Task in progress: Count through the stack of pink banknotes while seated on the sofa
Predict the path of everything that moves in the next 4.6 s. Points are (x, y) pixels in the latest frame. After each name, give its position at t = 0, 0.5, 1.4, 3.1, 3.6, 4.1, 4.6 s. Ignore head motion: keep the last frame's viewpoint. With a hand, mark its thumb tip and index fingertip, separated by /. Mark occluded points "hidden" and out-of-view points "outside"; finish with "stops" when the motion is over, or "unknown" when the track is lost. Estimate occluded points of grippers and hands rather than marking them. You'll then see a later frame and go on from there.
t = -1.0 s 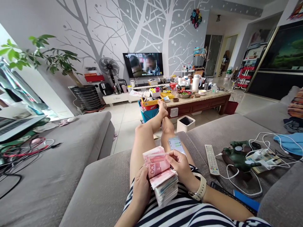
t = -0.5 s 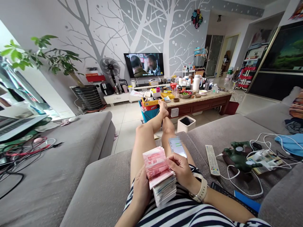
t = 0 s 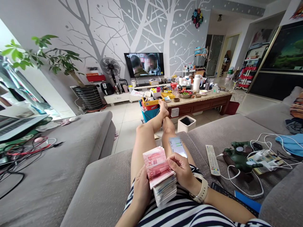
stack of pink banknotes: (160, 177) (160, 177) (153, 178) (155, 179) stops
right hand: (168, 161)/(168, 166) (168, 159)/(167, 166) (160, 158)/(161, 165) (162, 167)/(164, 170) stops

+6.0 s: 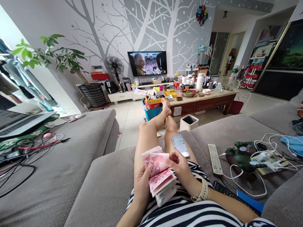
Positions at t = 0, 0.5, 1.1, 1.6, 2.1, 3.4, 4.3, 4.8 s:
left hand: (154, 164)/(156, 163) (149, 164)/(153, 163) (150, 164)/(153, 165) (149, 163)/(153, 165) (149, 163)/(153, 163) (151, 163)/(154, 161) stops

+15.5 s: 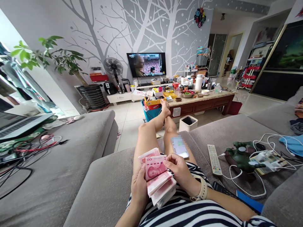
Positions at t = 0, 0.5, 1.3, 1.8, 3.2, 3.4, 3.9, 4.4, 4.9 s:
left hand: (149, 163)/(153, 162) (147, 164)/(151, 164) (147, 164)/(152, 163) (147, 165)/(151, 163) (151, 165)/(155, 163) (145, 167)/(150, 164) stops

